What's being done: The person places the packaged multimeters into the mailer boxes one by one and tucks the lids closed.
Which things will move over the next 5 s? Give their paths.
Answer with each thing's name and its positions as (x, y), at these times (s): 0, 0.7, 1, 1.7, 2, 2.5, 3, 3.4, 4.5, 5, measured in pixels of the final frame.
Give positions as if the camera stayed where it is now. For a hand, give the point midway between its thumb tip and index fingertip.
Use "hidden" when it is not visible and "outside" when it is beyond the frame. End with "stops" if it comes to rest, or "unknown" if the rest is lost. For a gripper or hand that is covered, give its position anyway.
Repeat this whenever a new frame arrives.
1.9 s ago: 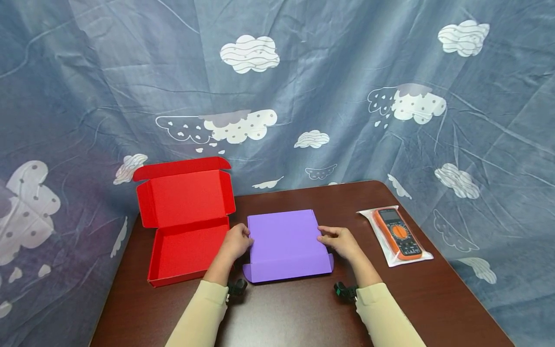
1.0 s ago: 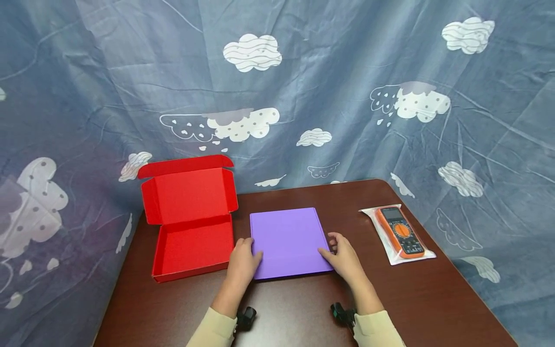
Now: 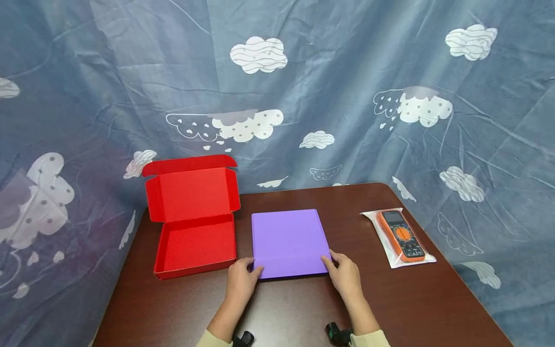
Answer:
purple mailer box: (289, 241) (289, 240) (289, 241) (289, 240) (289, 239) (290, 239) (289, 237) (291, 233) (312, 206) (314, 201)
left hand: (269, 266) (269, 269) (268, 270) (272, 259) (272, 262) (271, 263) (270, 262) (272, 259) (302, 226) (307, 220)
right hand: (340, 256) (340, 258) (340, 258) (336, 254) (336, 256) (335, 256) (334, 255) (336, 250) (355, 216) (358, 208)

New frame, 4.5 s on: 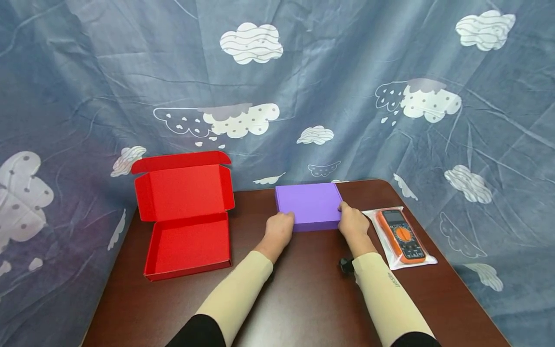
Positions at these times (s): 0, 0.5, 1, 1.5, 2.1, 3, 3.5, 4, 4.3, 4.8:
left hand: (298, 226) (304, 220) (305, 219) (304, 218) (304, 218) (302, 216) (300, 219) (288, 221) (278, 222) (265, 223)
right hand: (354, 216) (358, 207) (369, 208) (409, 231) stops

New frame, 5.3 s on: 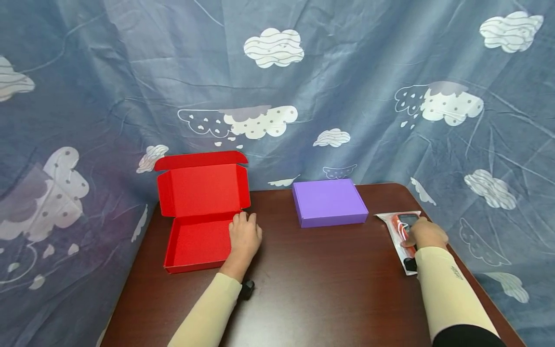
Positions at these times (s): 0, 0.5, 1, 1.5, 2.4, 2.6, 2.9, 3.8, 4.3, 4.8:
red mailer box: (205, 214) (205, 214) (205, 214) (205, 214) (206, 216) (207, 216) (206, 215) (214, 215) (223, 217) (234, 220)
left hand: (265, 222) (252, 222) (236, 225) (216, 228) (177, 235) (178, 234) (180, 233) (187, 236) (197, 238) (207, 240)

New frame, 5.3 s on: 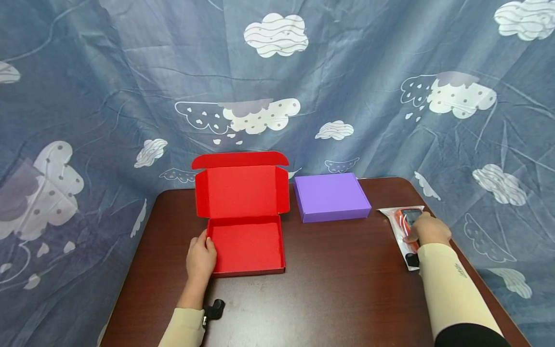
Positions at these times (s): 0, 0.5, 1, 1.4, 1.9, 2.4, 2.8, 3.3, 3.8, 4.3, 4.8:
red mailer box: (244, 217) (254, 218) (263, 220) (268, 221) (275, 221) stops
left hand: (217, 237) (227, 238) (235, 239) (241, 240) (247, 240) stops

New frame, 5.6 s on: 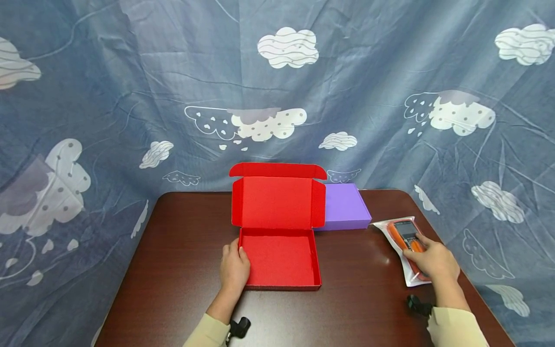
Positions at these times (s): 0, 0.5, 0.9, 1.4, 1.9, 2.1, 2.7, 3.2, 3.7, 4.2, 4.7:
orange multimeter in plastic bag: (411, 248) (408, 247) (406, 247) (398, 249) (390, 250) (387, 252) (378, 255) (370, 256) (361, 257) (353, 256) (346, 255)
right hand: (427, 243) (424, 243) (420, 243) (411, 248) (401, 249) (397, 251) (387, 255) (378, 257) (371, 258) (362, 257) (353, 256)

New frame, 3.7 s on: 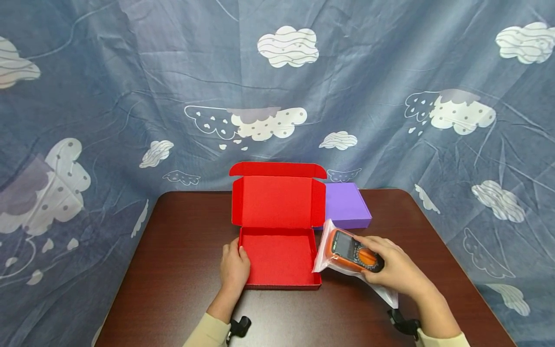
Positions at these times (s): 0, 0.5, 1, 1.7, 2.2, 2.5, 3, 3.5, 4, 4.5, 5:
orange multimeter in plastic bag: (362, 256) (353, 255) (346, 254) (330, 254) (315, 253) (306, 252) (295, 251) (286, 251) (281, 253) stops
right hand: (371, 258) (363, 256) (354, 255) (335, 254) (320, 254) (311, 253) (301, 252) (291, 253) (286, 254) stops

